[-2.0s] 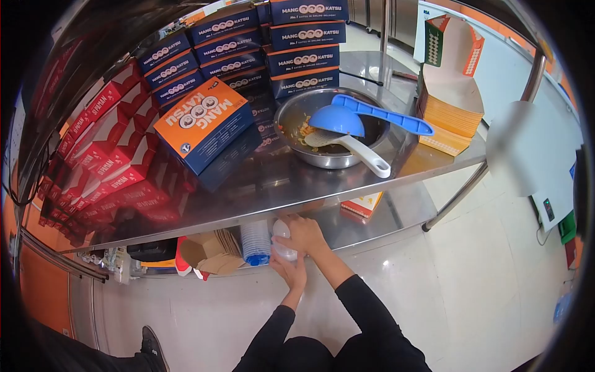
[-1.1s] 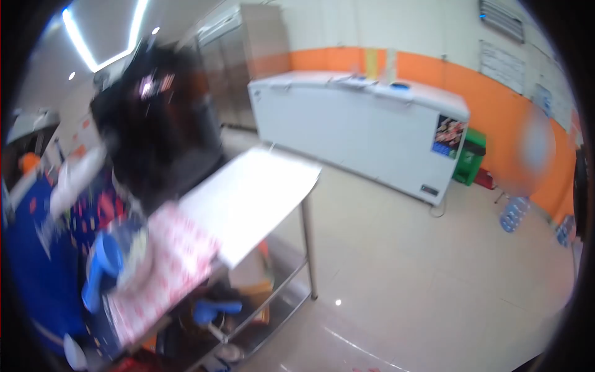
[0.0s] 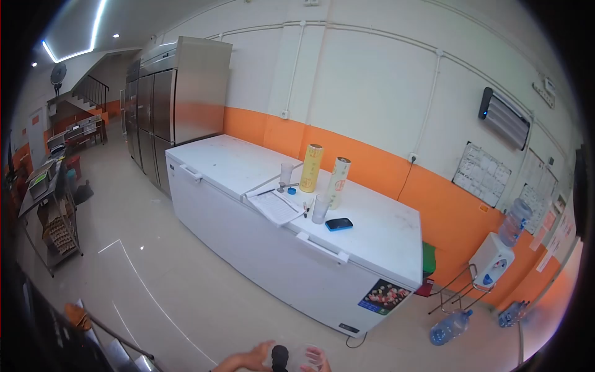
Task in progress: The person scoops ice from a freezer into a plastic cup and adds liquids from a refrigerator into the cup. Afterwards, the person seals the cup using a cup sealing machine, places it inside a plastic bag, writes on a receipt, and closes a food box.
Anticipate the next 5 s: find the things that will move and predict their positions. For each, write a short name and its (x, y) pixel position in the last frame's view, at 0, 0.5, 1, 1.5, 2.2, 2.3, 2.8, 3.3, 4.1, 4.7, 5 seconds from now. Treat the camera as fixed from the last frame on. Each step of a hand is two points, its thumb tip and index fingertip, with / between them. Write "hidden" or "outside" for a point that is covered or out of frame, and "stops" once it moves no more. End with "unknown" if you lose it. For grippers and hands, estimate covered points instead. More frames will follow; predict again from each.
clear disposable plastic cup: (296, 359) (296, 213) (280, 174) (276, 177) (245, 167) (255, 170) (304, 179) (305, 191) (276, 164) (291, 154) (324, 160)
printed paper sheets with pen: (276, 206) (276, 206) (266, 204) (223, 179) (234, 157) stops
translucent plastic tumbler: (286, 173) (286, 173) (286, 173) (286, 173) (288, 170) (287, 171) (261, 156) (256, 154) stops
translucent plastic tumbler: (320, 209) (320, 209) (320, 209) (320, 209) (320, 209) (320, 209) (320, 209) (322, 203) (280, 163) (266, 160) (266, 160)
metal meat mallet: (284, 187) (284, 187) (284, 187) (282, 188) (242, 169) stops
round blue cap: (291, 191) (291, 191) (291, 191) (291, 191) (291, 191) (291, 191) (291, 191) (291, 191) (256, 168) stops
left hand: (273, 369)/(271, 343) (263, 205)/(260, 198) (255, 187)/(253, 184) (216, 164)/(214, 159) (283, 167)/(291, 159) (283, 168)/(290, 160) (263, 157)/(263, 147) (273, 167)/(274, 154) (256, 170)/(258, 161) (306, 150)/(313, 144) (307, 151)/(311, 146)
right hand: (301, 367)/(311, 350) (290, 219)/(299, 208) (272, 176)/(279, 175) (269, 177)/(273, 178) (241, 165)/(245, 167) (250, 167)/(254, 171) (294, 178)/(312, 180) (298, 190)/(312, 192) (274, 165)/(279, 162) (284, 153)/(294, 156) (317, 160)/(329, 161)

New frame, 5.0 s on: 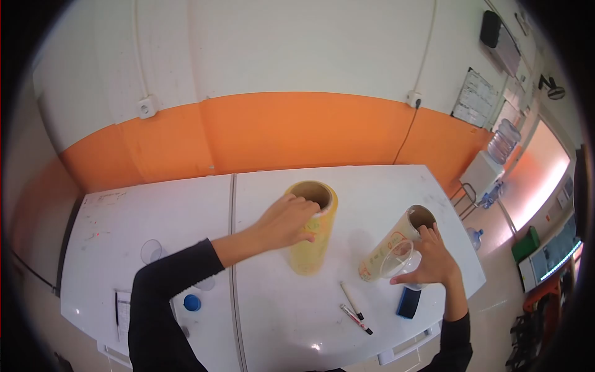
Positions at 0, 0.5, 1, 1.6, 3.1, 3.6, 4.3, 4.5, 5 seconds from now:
clear disposable plastic cup: (398, 262) (331, 210) (180, 208) (372, 271) (276, 352) outside outside outside (265, 357)
yellow cling film roll: (309, 229) (193, 187) (147, 196) (147, 202) stops
white cling film roll: (397, 243) (324, 211) (192, 195) stops
blue and black smartphone: (408, 301) (408, 301) (408, 301) (408, 301) (210, 322) stops
white chest freezer lid: (353, 262) (353, 262) (353, 262) (353, 262) (353, 262) (353, 262) (352, 262) (354, 247) (352, 94)
left hand: (315, 242)/(315, 215) (192, 185)/(186, 162) (136, 192)/(132, 173) (304, 333)/(304, 308) (231, 344)/(212, 332) outside/(312, 359) outside outside (289, 353)/(244, 348)
right hand: (394, 284)/(406, 251) (318, 224)/(325, 203) (176, 221)/(181, 193) (364, 290)/(363, 265) (267, 359)/(267, 337) (402, 361)/(406, 348) (417, 355)/(420, 345) (482, 324)/(478, 310) (473, 28)/(474, 14)

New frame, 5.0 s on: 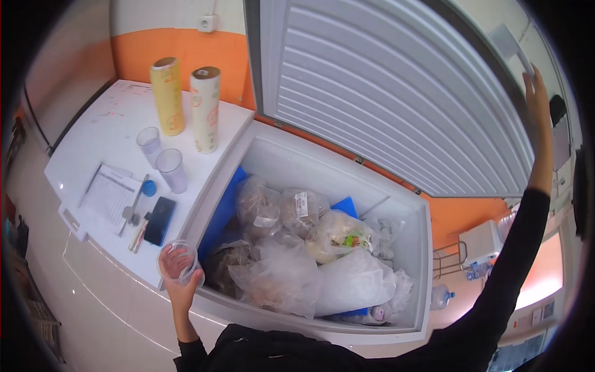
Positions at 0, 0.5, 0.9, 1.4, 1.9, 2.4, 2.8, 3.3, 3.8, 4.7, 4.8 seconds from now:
clear disposable plastic cup: (179, 262) (231, 252) (257, 258) (258, 266) (247, 270) (260, 258) (265, 231) (283, 248) (282, 245) (288, 282) (293, 279)
white chest freezer lid: (395, 93) (361, 121) stops
translucent plastic ice bag: (277, 276) (276, 275) (285, 268) (284, 268) (285, 268) (286, 260) (282, 263) (285, 257) (284, 260) (274, 262) (273, 259)
left hand: (202, 271)/(169, 244) (251, 264)/(224, 239) (264, 271)/(253, 253) (265, 268)/(263, 265) (248, 271)/(256, 269) (260, 263)/(269, 255) (277, 244)/(269, 227) (290, 249)/(290, 247) (285, 250)/(286, 245) (294, 292)/(294, 276) (298, 290)/(298, 273)
right hand: (525, 71)/(531, 62) (305, 278)/(304, 276) (265, 260)/(264, 265) (285, 256)/(287, 251) (303, 254)/(300, 256) (283, 271)/(281, 270) (290, 249)/(288, 248) (287, 247)/(287, 245) (275, 240)/(276, 237) (282, 255)/(281, 250) (287, 256)/(286, 251)

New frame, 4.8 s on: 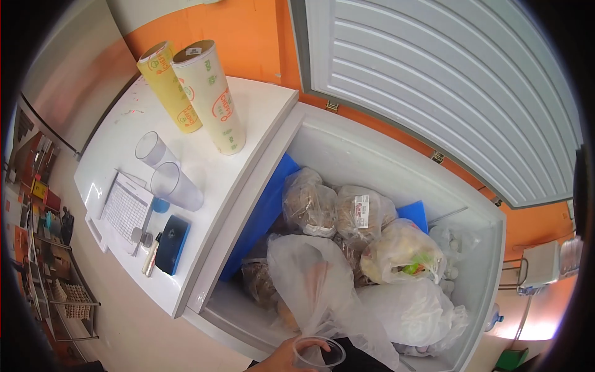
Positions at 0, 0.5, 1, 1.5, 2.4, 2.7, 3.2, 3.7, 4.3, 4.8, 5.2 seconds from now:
clear disposable plastic cup: (318, 356) (340, 335) (330, 326) (357, 315) (351, 343) (343, 340) (361, 345) (372, 343) (366, 342) (367, 342) (361, 339)
translucent plastic ice bag: (316, 284) (315, 275) (317, 274) (320, 272) (348, 309) stops
metal ice scoop: hidden hidden hidden hidden (364, 332) (382, 349) (410, 346) (404, 340) (397, 338) (402, 340) (408, 345)
left hand: outside/(329, 346) (340, 357)/(348, 332) (327, 348)/(340, 319) (357, 341)/(363, 316) (346, 365)/(356, 335) (346, 362)/(356, 328) (363, 362)/(369, 330) (371, 359)/(376, 327) (365, 357)/(362, 327) (367, 356)/(370, 326) (364, 355)/(364, 325)
right hand: (332, 288)/(332, 280) (351, 294)/(352, 286) (355, 294)/(355, 286) (358, 292)/(358, 284) (366, 331)/(363, 321) (392, 352)/(387, 346) (426, 348)/(423, 338) (423, 336)/(421, 328) (418, 332)/(415, 323) (429, 334)/(427, 323) (430, 344)/(432, 335)

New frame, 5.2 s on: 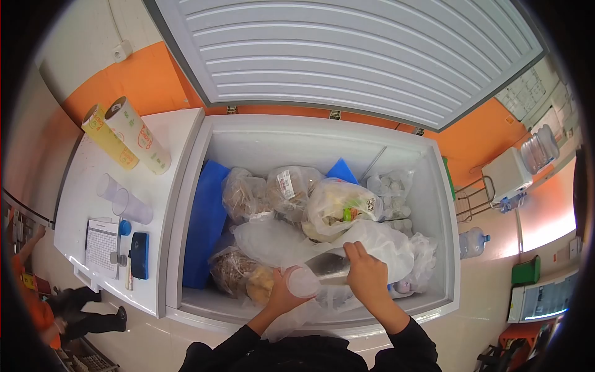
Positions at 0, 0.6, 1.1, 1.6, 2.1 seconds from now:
clear disposable plastic cup: (302, 282) (302, 283) (298, 284) (274, 279) (207, 239)
white chest freezer lid: (344, 51) (344, 51) (344, 51) (344, 51) outside
metal ice scoop: (329, 267) (325, 260) (342, 264) hidden hidden
left hand: (313, 297)/(298, 268) (313, 297)/(298, 268) (309, 298)/(295, 270) (285, 292)/(266, 265) (230, 248)/(195, 227)
right hand: (354, 261)/(350, 252) (347, 257)/(342, 248) (365, 261)/(363, 253) (339, 255)/(334, 249) unknown

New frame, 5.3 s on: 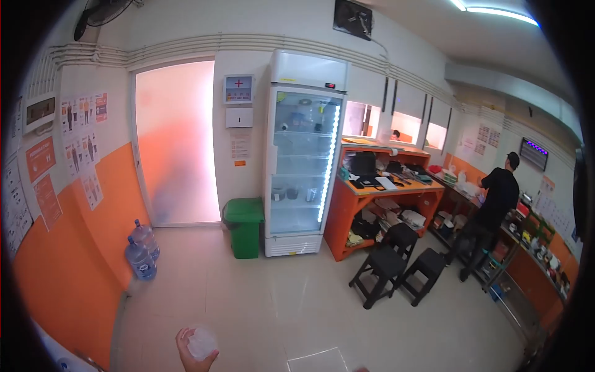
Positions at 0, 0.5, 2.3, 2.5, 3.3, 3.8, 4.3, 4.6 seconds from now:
clear disposable plastic cup: (201, 343) (193, 219) hidden (280, 162) (283, 158) hidden hidden hidden
green syrup bottle with yellow label: (319, 121) (319, 121) (319, 121) (319, 121) (325, 116) (323, 135) (319, 136) (315, 137)
left hand: (213, 344)/(183, 319) (199, 228)/(185, 217) unknown
right hand: (343, 357)/(344, 356) (265, 197)/(268, 199) unknown

